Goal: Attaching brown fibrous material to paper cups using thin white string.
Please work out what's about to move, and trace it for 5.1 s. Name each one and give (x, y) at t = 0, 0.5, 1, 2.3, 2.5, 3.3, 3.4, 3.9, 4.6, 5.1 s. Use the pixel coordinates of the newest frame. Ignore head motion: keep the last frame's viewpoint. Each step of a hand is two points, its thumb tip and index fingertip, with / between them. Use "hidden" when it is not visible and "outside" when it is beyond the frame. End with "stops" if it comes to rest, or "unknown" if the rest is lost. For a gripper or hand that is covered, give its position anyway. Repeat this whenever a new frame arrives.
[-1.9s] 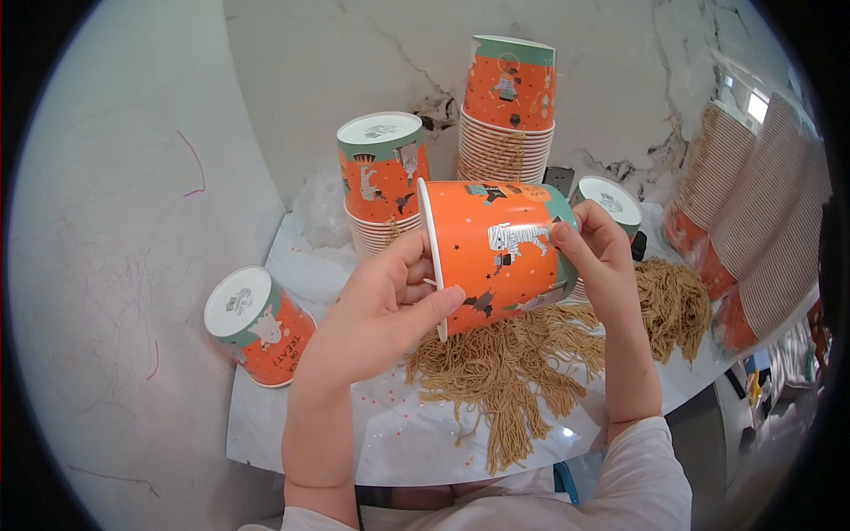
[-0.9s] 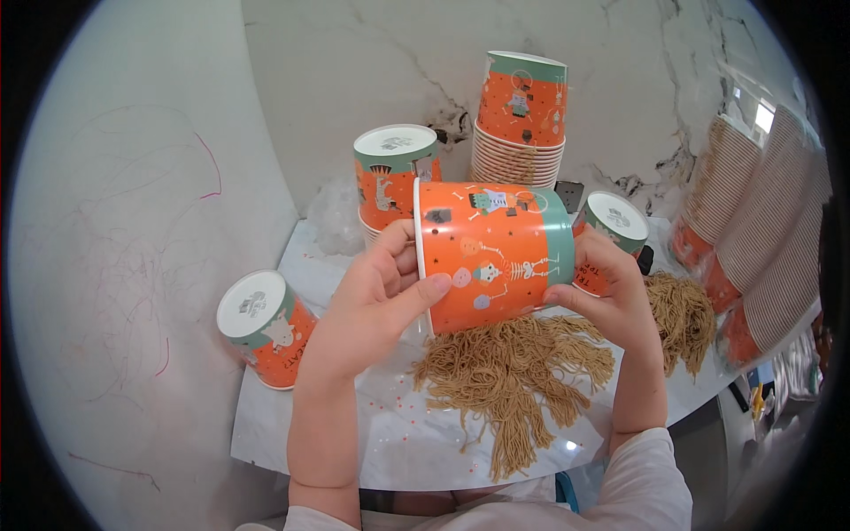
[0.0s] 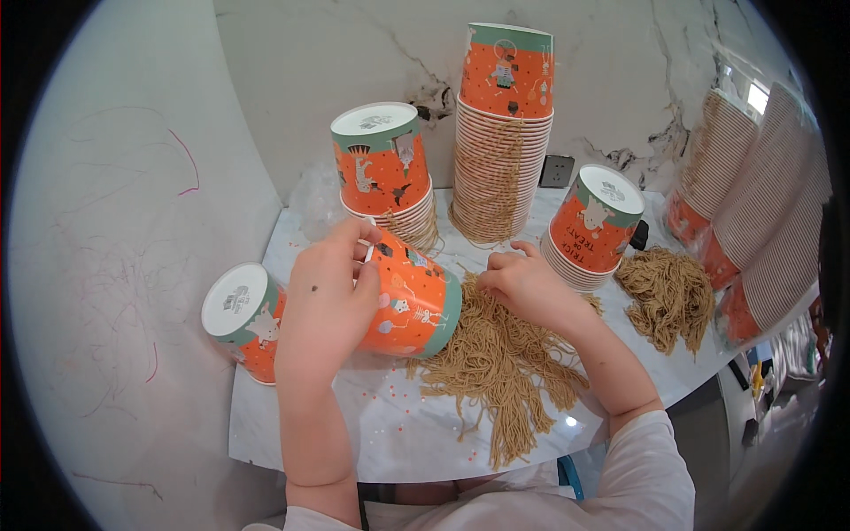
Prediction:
orange Halloween paper cup: (402, 300) (410, 316) (406, 309) stops
strand of tan twine: hidden hidden (494, 282) (461, 255) (420, 255) (491, 306) (493, 304) (523, 273) (491, 297) (496, 298)
left hand: (366, 268)/(370, 240) (396, 269)/(400, 246) (479, 301)/(481, 282) (424, 239)/(443, 248) (321, 243)/(344, 236) (476, 308)/(472, 309) (479, 315)/(475, 323) (463, 299)/(462, 296) (468, 302)/(462, 293) (482, 304)/(473, 301)
right hand: (493, 294)/(488, 289) (502, 277)/(502, 269) (503, 275)/(504, 272) (504, 309)/(502, 300) (506, 309)/(505, 301) (496, 314)/(485, 293) (499, 308)/(493, 298) (574, 250)/(577, 249) (492, 315)/(493, 287) (510, 299)/(513, 288)

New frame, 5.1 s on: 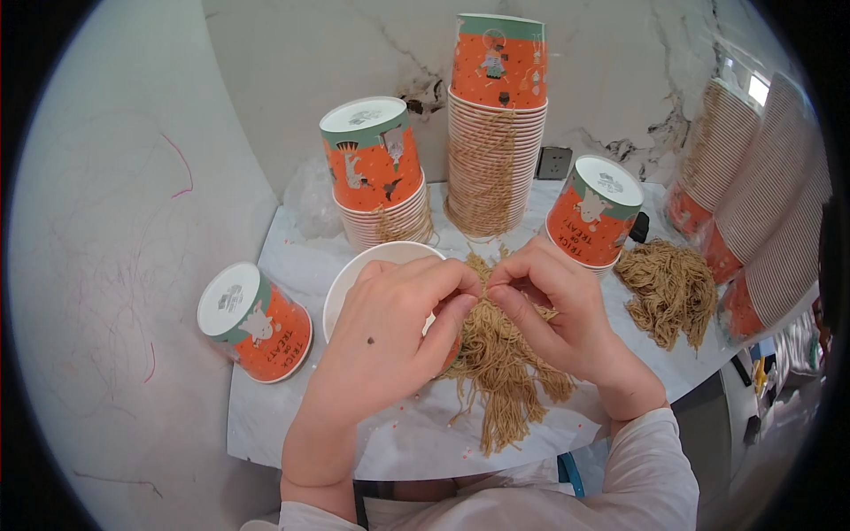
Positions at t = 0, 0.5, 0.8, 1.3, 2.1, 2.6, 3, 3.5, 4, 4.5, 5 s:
orange Halloween paper cup: (392, 305) (392, 305) (395, 305) (473, 281) (489, 285) (488, 285) (487, 322) (475, 340) (475, 340) (488, 394) (517, 399)
strand of tan twine: (483, 295) (481, 301) (511, 277) (509, 272) (519, 281) (513, 282) (498, 286) (488, 289) (496, 280) (472, 320) (469, 344)
left hand: (469, 301)/(461, 297) (462, 309)/(459, 305) (448, 325)/(441, 296) (458, 302)/(459, 266) (499, 344)/(488, 244) (505, 349)/(496, 254) (476, 300)/(485, 270) (481, 296)/(484, 299) (460, 293)/(457, 287) (463, 307)/(451, 302) (470, 343)/(488, 283)
right hand: (498, 296)/(501, 284) (499, 311)/(497, 290) (523, 283)/(524, 270) (531, 274)/(536, 262) (530, 291)/(541, 278) (525, 295)/(534, 277) (518, 303)/(526, 284) (508, 309)/(512, 291) (515, 282)/(506, 272) (488, 322)/(482, 310) (494, 346)/(492, 338)

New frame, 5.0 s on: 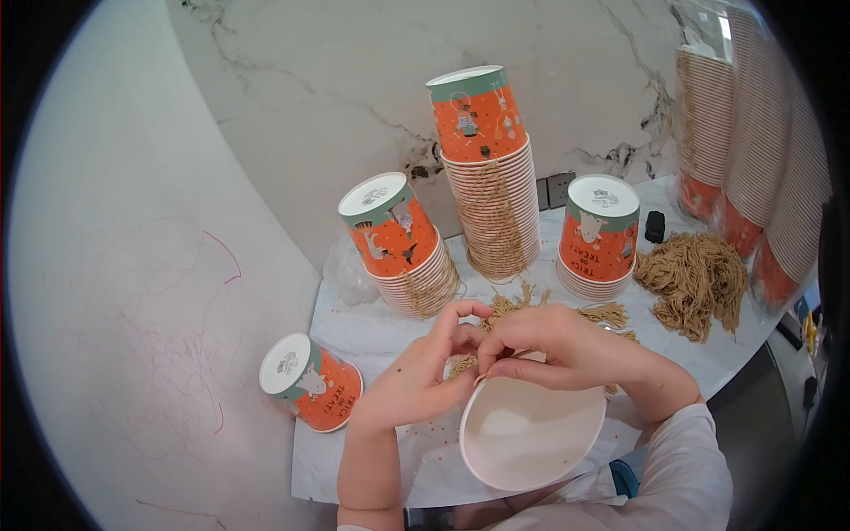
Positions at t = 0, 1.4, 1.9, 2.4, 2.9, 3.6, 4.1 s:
orange Halloween paper cup: (531, 418) (511, 419) (514, 419) (507, 420) (512, 418) (505, 414) (503, 420)
strand of tan twine: (478, 376) (472, 348) (467, 345) (472, 351) (483, 349) (482, 357) (475, 348)
left hand: (482, 375)/(490, 322) (459, 358)/(458, 355) (460, 348)/(453, 343) (469, 346)/(466, 339) (477, 344)/(483, 341) (482, 349)/(480, 345) (478, 346)/(481, 333)
right hand: (498, 374)/(495, 368) (492, 334)/(490, 331) (489, 347)/(484, 335) (490, 354)/(483, 339) (507, 361)/(501, 357) (495, 367)/(493, 356) (491, 367)/(492, 353)

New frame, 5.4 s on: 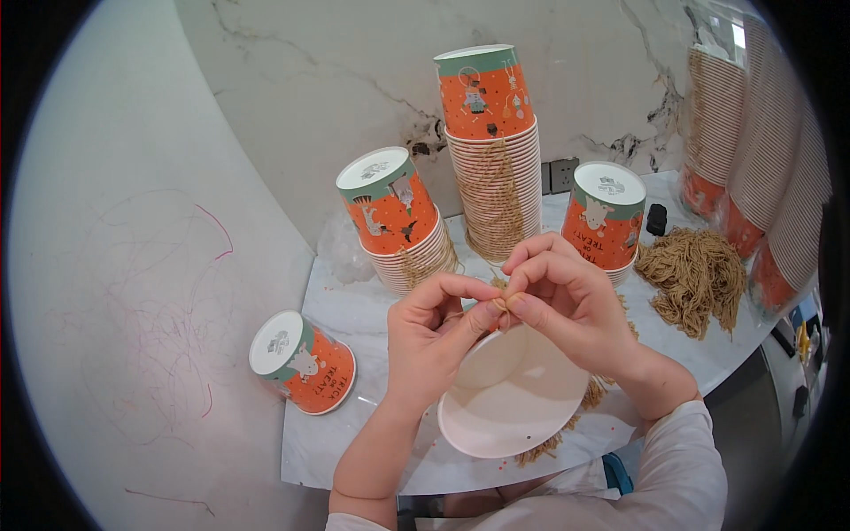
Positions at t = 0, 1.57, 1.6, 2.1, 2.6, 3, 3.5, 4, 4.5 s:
orange Halloween paper cup: (513, 385) (507, 381) (507, 382) (495, 383) (489, 386) (493, 391) (498, 394) (503, 397) (497, 404)
strand of tan twine: (502, 305) (497, 296) (497, 296) (482, 303) (481, 318) (487, 320) (490, 319) (480, 323) (451, 331)
left hand: (495, 306)/(486, 295) (485, 299)/(485, 299) (485, 299)/(484, 298) (469, 292)/(468, 295) (465, 298)/(458, 297) (473, 296)/(466, 298) (481, 288)/(477, 294) (465, 287)/(429, 252) (401, 275)/(369, 274)
right hand: (514, 302)/(509, 294) (502, 296)/(497, 288) (501, 298)/(497, 290) (497, 308)/(495, 299) (502, 327)/(505, 319) (501, 334)/(506, 329) (491, 299)/(486, 303) (486, 326)/(485, 328) (488, 358)/(488, 359)

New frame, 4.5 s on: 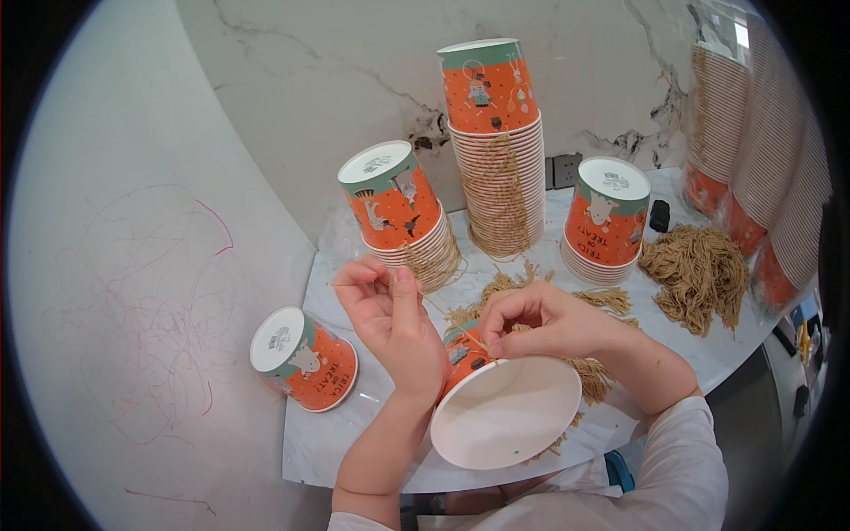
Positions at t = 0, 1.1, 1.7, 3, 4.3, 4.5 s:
orange Halloween paper cup: (503, 401) (499, 376) (450, 367) (411, 360) (411, 360) (417, 350)
strand of tan twine: (457, 327) (508, 263) (519, 248) (503, 310) (475, 308) (477, 305)
left hand: (406, 269)/(373, 268) (501, 324)/(493, 305) (403, 320)/(401, 311) (483, 323)/(491, 307) (456, 413)/(440, 376) (454, 388)/(448, 375)
right hand: (494, 354)/(493, 355) (540, 232)/(519, 247) (632, 171)/(607, 169) (529, 312)/(526, 314) (524, 301)/(530, 295) (530, 299)/(534, 290)

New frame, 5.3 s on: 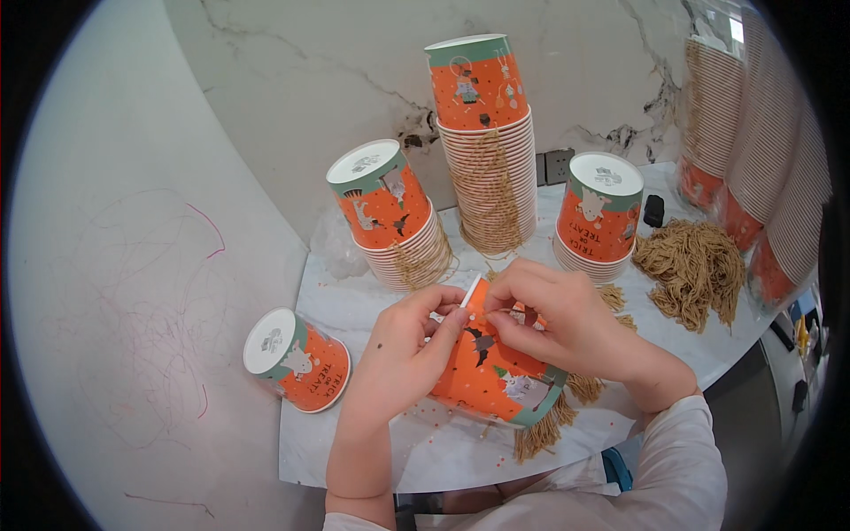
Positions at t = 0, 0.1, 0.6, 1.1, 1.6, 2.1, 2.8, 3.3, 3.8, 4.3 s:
orange Halloween paper cup: (491, 361) (491, 362) (497, 363) (499, 364) (502, 361) (507, 361) (497, 412) (517, 399) (511, 398) (504, 389)
strand of tan twine: (487, 315) (487, 314) (485, 316) (489, 318) (488, 318) (498, 316) (493, 336) (484, 335) (473, 331) (468, 341)
left hand: (463, 313)/(462, 304) (466, 312)/(466, 302) (472, 316)/(472, 301) (466, 324)/(474, 305) (471, 330)/(480, 321) (479, 332)/(481, 327) (485, 348)/(474, 343) (467, 330)/(462, 327) (465, 332)/(469, 334) (448, 311)/(441, 327)
right hand: (500, 320)/(497, 309) (499, 319)/(496, 307) (497, 326)/(503, 314) (500, 330)/(501, 315) (499, 329)/(501, 318) (514, 323)/(510, 311) (508, 339)/(500, 324) (499, 345)/(497, 335) (492, 341)/(487, 332) (489, 334)/(488, 323)

